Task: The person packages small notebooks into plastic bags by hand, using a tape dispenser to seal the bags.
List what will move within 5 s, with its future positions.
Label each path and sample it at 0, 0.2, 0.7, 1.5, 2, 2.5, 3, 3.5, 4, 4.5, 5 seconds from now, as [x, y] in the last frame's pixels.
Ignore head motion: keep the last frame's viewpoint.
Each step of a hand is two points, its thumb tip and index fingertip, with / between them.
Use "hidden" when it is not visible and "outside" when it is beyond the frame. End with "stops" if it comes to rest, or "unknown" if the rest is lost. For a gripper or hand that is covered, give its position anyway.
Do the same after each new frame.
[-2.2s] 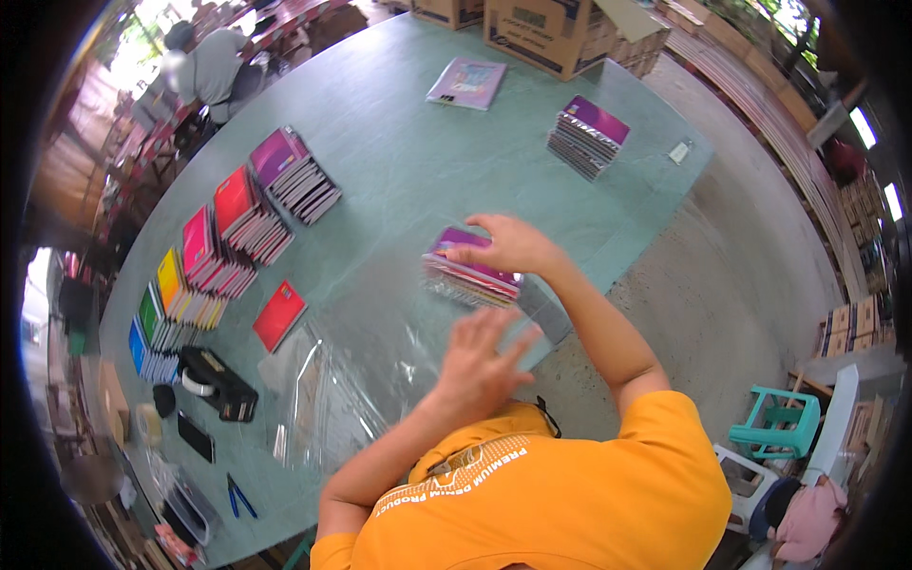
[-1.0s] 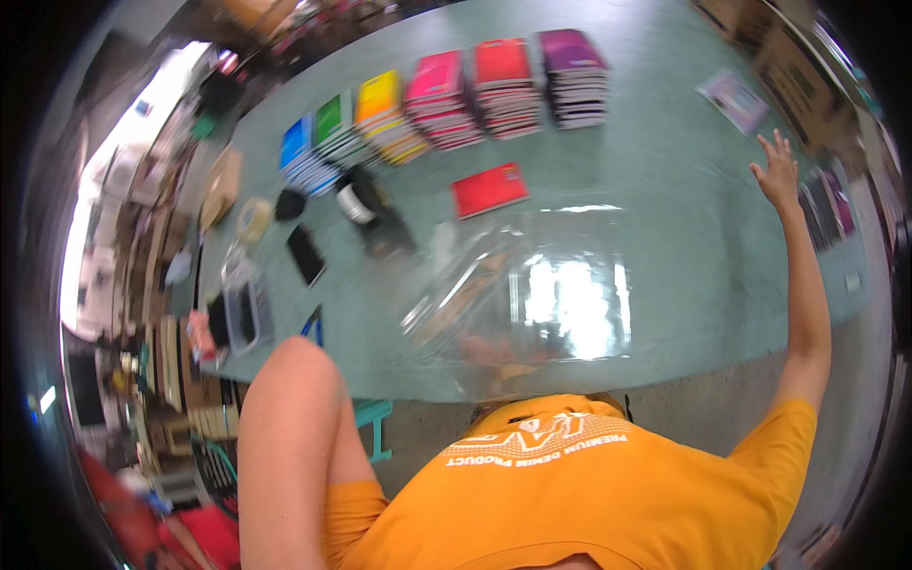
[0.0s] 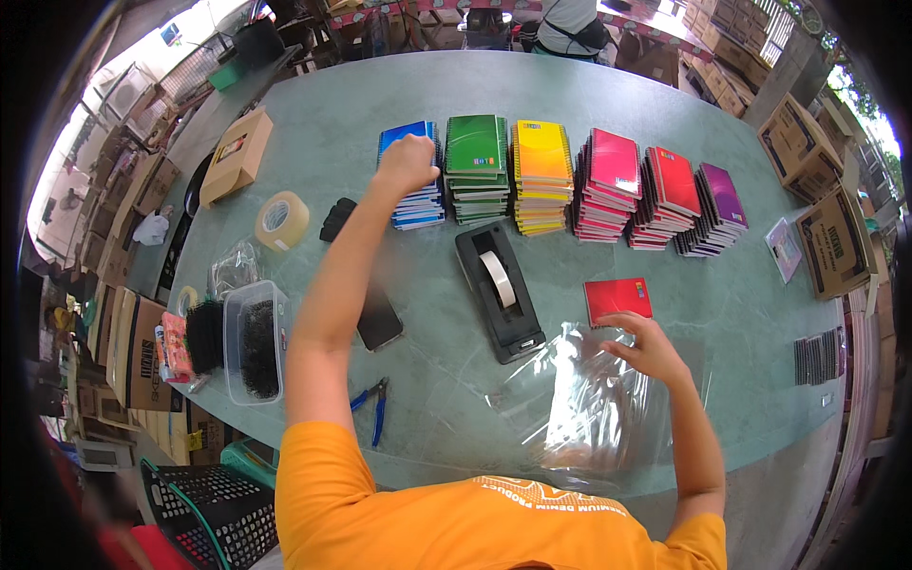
blue spiral notebook: [403, 138] [433, 135] [570, 268] [617, 326] [695, 431] [703, 420] [680, 354] [673, 331] [664, 366] [728, 310] [696, 277]
green spiral notebook: [473, 144] [473, 144] [477, 142] [622, 364] [676, 453] [699, 430] [692, 361] [690, 339] [696, 350] [705, 343] hidden
red spiral notebook: [673, 180] [673, 180] [673, 180] [673, 180] [673, 180] [673, 180] [673, 180] [669, 176] [683, 341] [710, 305] [695, 295]
red spiral notebook: [617, 301] [617, 301] [617, 301] [617, 301] [617, 301] [617, 301] [617, 301] [617, 301] [623, 303] [686, 282] [693, 303]
left hand: [432, 172]/[421, 162] [459, 160]/[451, 157] [473, 176]/[473, 161] [603, 340]/[615, 272] [657, 445]/[679, 419] [684, 415]/[680, 406] [639, 359]/[631, 338] [657, 204]/[663, 188] [643, 304]/[652, 273] [693, 272]/[674, 252] [679, 304]/[680, 262]
right hand: [604, 349]/[603, 322] [593, 256]/[569, 253] [576, 265]/[567, 261] [639, 346]/[614, 331] [685, 447]/[687, 428] [701, 424]/[703, 409] [700, 350]/[681, 343] [699, 323]/[680, 322] [705, 337]/[680, 332] [721, 318]/[704, 302] [689, 307]/[692, 279]

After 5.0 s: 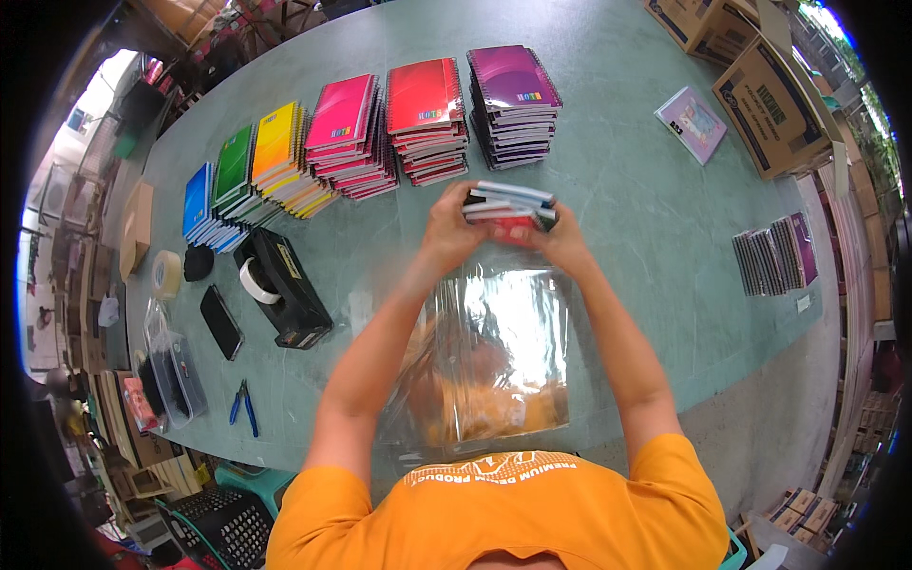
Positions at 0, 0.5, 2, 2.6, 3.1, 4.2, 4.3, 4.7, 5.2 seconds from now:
blue spiral notebook: [512, 192] [521, 190] [546, 241] hidden hidden hidden hidden hidden hidden
red spiral notebook: [510, 228] [515, 223] [573, 253] [566, 250] [520, 244] hidden hidden hidden hidden
purple spiral notebook: [510, 77] [510, 77] [510, 77] [504, 71] [550, 245] hidden hidden hidden hidden
pink spiral notebook: [341, 111] [341, 111] [341, 111] [341, 111] [341, 111] [495, 228] [499, 250] [568, 258] [542, 281]
red spiral notebook: [423, 94] [423, 94] [423, 94] [423, 94] [423, 94] [423, 94] [423, 94] [551, 216] [583, 278]
purple spiral notebook: hidden hidden hidden hidden [519, 79] [519, 79] [519, 79] [519, 79] [558, 85]
left hand: [498, 232]/[484, 181] [499, 222]/[488, 183] [537, 257]/[533, 228] [521, 105]/[512, 75] [505, 159]/[488, 127] [498, 263]/[495, 248] [500, 189]/[487, 162] [562, 267]/[553, 241] [548, 104]/[561, 89]
right hand: [509, 233]/[521, 194] [519, 226]/[537, 189] [587, 225]/[545, 217] [579, 242]/[564, 231] [554, 238]/[539, 234] [515, 236]/[490, 231] [518, 251]/[495, 243] [594, 231]/[556, 229] [592, 268]/[563, 263]

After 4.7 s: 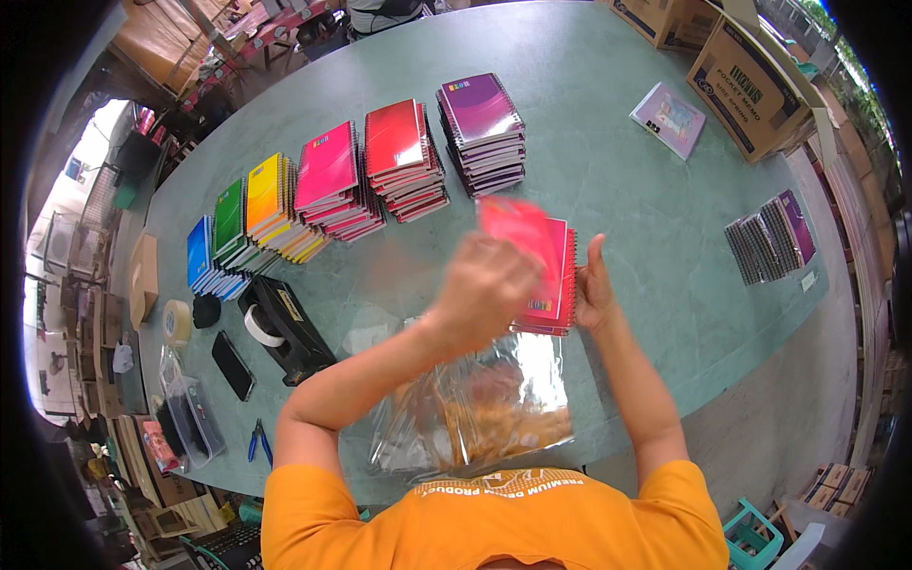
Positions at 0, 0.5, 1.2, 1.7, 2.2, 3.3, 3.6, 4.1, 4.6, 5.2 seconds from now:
blue spiral notebook: hidden hidden hidden hidden hidden [469, 419] [377, 441] [439, 392] [461, 388] [455, 387]
pink spiral notebook: [547, 278] [527, 305] [528, 376] hidden hidden hidden hidden hidden hidden hidden
red spiral notebook: [516, 242] [566, 296] [568, 351] hidden hidden hidden hidden hidden hidden hidden
purple spiral notebook: [479, 107] [510, 109] [569, 346] [484, 370] hidden hidden hidden hidden hidden hidden
left hand: [539, 289]/[527, 264] [504, 129]/[514, 112] [506, 303]/[543, 307] [464, 435]/[438, 374] [441, 430]/[392, 376] [466, 437]/[433, 390] [387, 473]/[378, 430] [440, 426]/[439, 384] [471, 416]/[461, 379] [449, 403]/[440, 378]
right hand: [571, 246]/[535, 249] [574, 283]/[547, 281] [595, 293]/[542, 281] [494, 366]/[463, 335] [427, 439]/[442, 368] [460, 434]/[465, 385] [493, 411]/[483, 370] [530, 373]/[501, 339] [524, 376]/[503, 336] [479, 388]/[487, 347]

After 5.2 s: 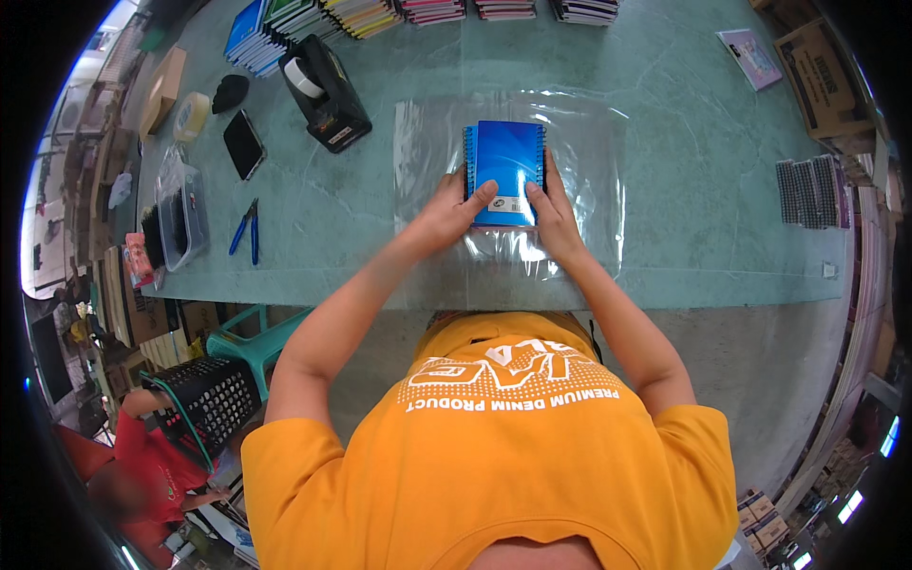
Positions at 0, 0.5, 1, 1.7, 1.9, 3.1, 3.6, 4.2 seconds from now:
left hand: [496, 185]/[483, 173] [498, 184]/[476, 162] [585, 265]/[571, 258] [551, 257]/[553, 250] [539, 274]/[540, 256] [505, 143]/[491, 119] [541, 120]/[555, 111] [437, 124]/[434, 119]
right hand: [529, 184]/[543, 153] [527, 184]/[542, 148] [663, 229]/[655, 220] [625, 229]/[613, 233] [578, 183]/[577, 192] [487, 198]/[502, 198] [493, 209]/[495, 187] [483, 217]/[491, 163]

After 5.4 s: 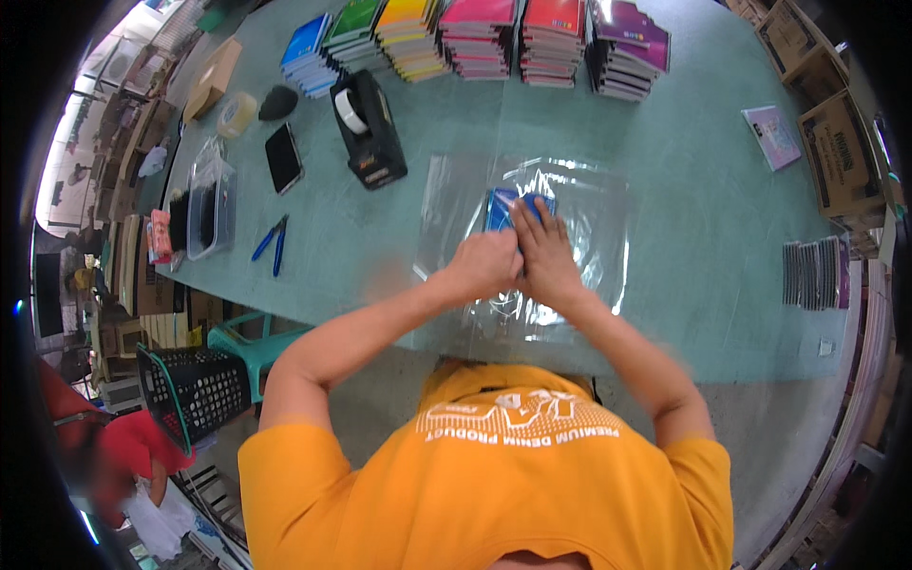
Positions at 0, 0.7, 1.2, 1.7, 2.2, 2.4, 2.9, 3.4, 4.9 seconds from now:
clear plastic sheet: [520, 245] [522, 243] [511, 239] [522, 243] [519, 244] [527, 225] stops
left hand: [514, 256]/[501, 252] [521, 270]/[502, 260] [358, 142]/[359, 160] [442, 207]/[433, 210] [504, 234]/[479, 217] [513, 246]/[486, 185] [486, 259]/[471, 203] [486, 259]/[532, 229] [487, 255]/[492, 230]
right hand: [500, 279]/[514, 209] [535, 262]/[504, 225] [510, 246]/[516, 237] [515, 254]/[527, 184] [534, 242]/[570, 220] [538, 244]/[589, 190] [547, 275]/[583, 237] [547, 266]/[564, 234] [533, 254]/[533, 246]

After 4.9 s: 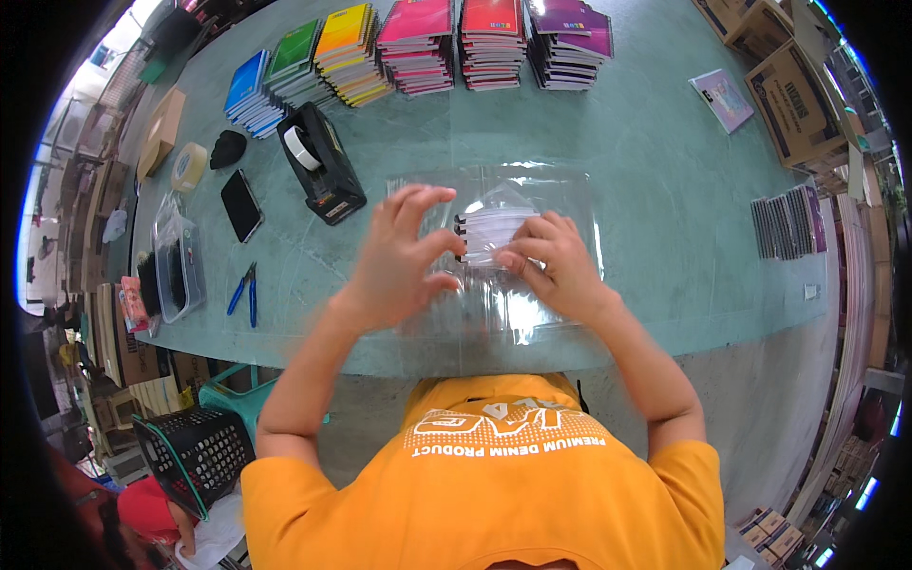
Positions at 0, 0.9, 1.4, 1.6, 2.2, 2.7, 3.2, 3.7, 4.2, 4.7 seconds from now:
left hand: [461, 275]/[462, 249] [440, 259]/[433, 211] [463, 293]/[486, 255] [316, 182]/[309, 177] [303, 234]/[294, 238] [432, 248]/[419, 219] [490, 241]/[478, 193] [477, 271]/[484, 244] [432, 219]/[421, 202] [331, 212]/[337, 227]
right hand: [506, 264]/[504, 256] [536, 262]/[537, 208] [518, 270]/[501, 248] [522, 273]/[508, 254] [516, 271]/[500, 254] [514, 271]/[498, 251] [515, 244]/[511, 197] [531, 271]/[514, 250] [519, 266]/[508, 250] [512, 267]/[504, 254]

